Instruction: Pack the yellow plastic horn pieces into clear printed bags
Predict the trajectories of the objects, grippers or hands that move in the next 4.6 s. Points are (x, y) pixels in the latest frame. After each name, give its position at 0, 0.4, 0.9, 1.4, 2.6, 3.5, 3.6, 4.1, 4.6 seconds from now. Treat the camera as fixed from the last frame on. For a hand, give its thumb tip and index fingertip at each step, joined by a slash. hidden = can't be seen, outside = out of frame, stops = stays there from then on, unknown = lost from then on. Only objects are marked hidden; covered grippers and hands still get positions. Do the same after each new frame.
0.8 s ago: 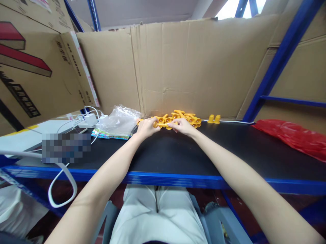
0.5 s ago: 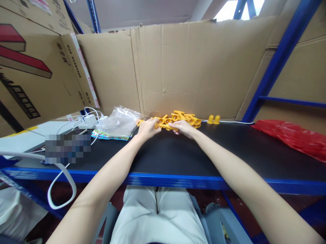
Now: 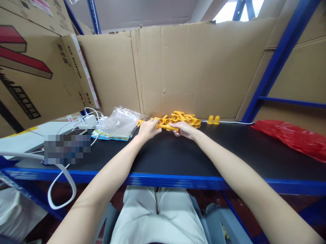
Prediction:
assembled yellow horn-shaped corkscrew: (166, 127) (166, 124) (191, 110) (180, 113) stops
yellow T-handle with metal spiral: hidden hidden (141, 122) (141, 122) (141, 123) (154, 135) stops
left hand: (159, 128)/(159, 123) (160, 127)/(159, 118) (160, 128)/(161, 124) (159, 130)/(161, 129) (144, 128)/(143, 129) (154, 134)/(156, 136) stops
right hand: (168, 124)/(170, 129) (173, 120)/(171, 123) (189, 113)/(193, 108) (183, 118)/(183, 111) (183, 119)/(183, 111) (185, 123)/(184, 112) (185, 125)/(183, 113) (208, 111)/(207, 107) (210, 115)/(210, 113)

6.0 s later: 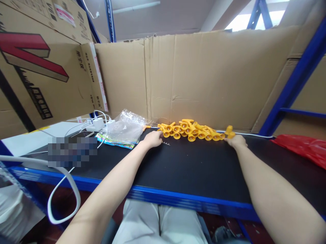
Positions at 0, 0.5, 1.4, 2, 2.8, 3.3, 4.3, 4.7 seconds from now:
yellow T-handle with metal spiral: (161, 141) (162, 141) (165, 140) (166, 138) (165, 136) stops
yellow horn-shaped sleeve: (231, 136) (217, 139) (185, 138) (181, 138) (179, 137) stops
right hand: (223, 139)/(228, 138) (210, 144)/(212, 142) (187, 142)/(185, 138) (182, 142)/(180, 135) (182, 143)/(181, 134) (183, 132)/(183, 143) (182, 137)/(182, 136) (183, 131)/(181, 139)

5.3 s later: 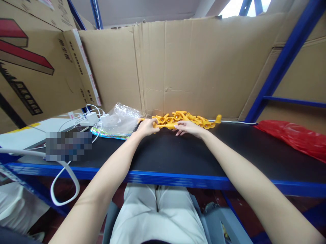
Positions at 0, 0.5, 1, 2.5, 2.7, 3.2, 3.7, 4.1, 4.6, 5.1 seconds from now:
yellow T-handle with metal spiral: (159, 126) (159, 126) (159, 126) (159, 126) (159, 126) (158, 126) (165, 120) (185, 101) (198, 108) (198, 114)
yellow horn-shaped sleeve: (171, 126) (171, 126) (171, 126) (171, 126) (171, 126) (171, 126) (176, 118) (195, 106) (201, 114) (198, 119)
left hand: (158, 129)/(157, 125) (158, 129)/(157, 125) (158, 129)/(157, 125) (157, 129)/(157, 126) (157, 129)/(157, 126) (157, 129)/(157, 126) (158, 126)/(158, 116) (157, 127)/(159, 120) (158, 128)/(159, 125) (157, 128)/(159, 126)
right hand: (174, 127)/(173, 128) (174, 122)/(175, 128) (174, 128)/(172, 123) (173, 132)/(171, 122) (172, 130)/(171, 123) (172, 130)/(171, 123) (176, 122)/(176, 114) (191, 109)/(195, 101) (201, 118)/(200, 110) (196, 121)/(194, 116)

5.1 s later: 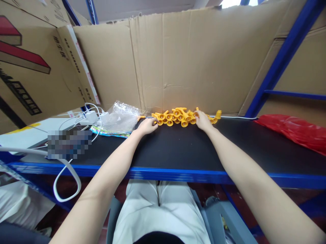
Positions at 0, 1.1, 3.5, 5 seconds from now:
yellow T-handle with metal spiral: (141, 117) (141, 117) hidden (148, 124)
yellow horn-shaped sleeve: (219, 115) (219, 115) (225, 118) (209, 106)
left hand: (157, 125)/(159, 123) (157, 126)/(159, 126) (154, 125)/(152, 127) (144, 122)/(143, 122)
right hand: (196, 117)/(194, 112) (209, 110)/(206, 106) (222, 120)/(223, 121) (207, 109)/(211, 104)

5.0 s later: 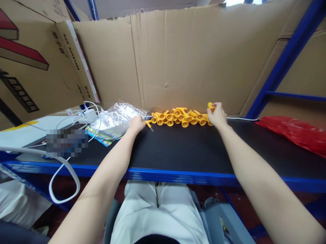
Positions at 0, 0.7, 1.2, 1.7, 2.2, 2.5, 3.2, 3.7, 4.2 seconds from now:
yellow T-handle with metal spiral: (148, 124) (149, 126) (158, 128) (158, 128) (160, 124) stops
yellow horn-shaped sleeve: (211, 106) (209, 107) (183, 116) (179, 127) (174, 124) stops
left hand: (144, 121)/(142, 121) (147, 127)/(151, 125) (154, 131)/(156, 129) (154, 130)/(155, 129) (158, 126)/(159, 124) stops
right hand: (208, 110)/(212, 104) (206, 110)/(211, 105) (187, 121)/(183, 114) (185, 131)/(179, 127) (176, 128)/(173, 123) (175, 119)/(173, 124) (174, 119)/(174, 129) stops

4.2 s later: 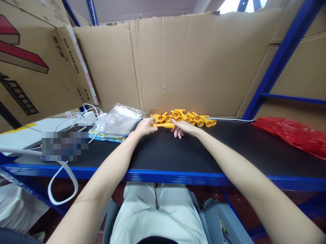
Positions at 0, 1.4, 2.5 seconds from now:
yellow T-handle with metal spiral: (157, 125) (157, 125) (204, 97)
yellow horn-shaped sleeve: (170, 125) (169, 125) (211, 103)
right hand: (171, 120)/(172, 131) (171, 126)/(172, 130) (205, 104)/(210, 98)

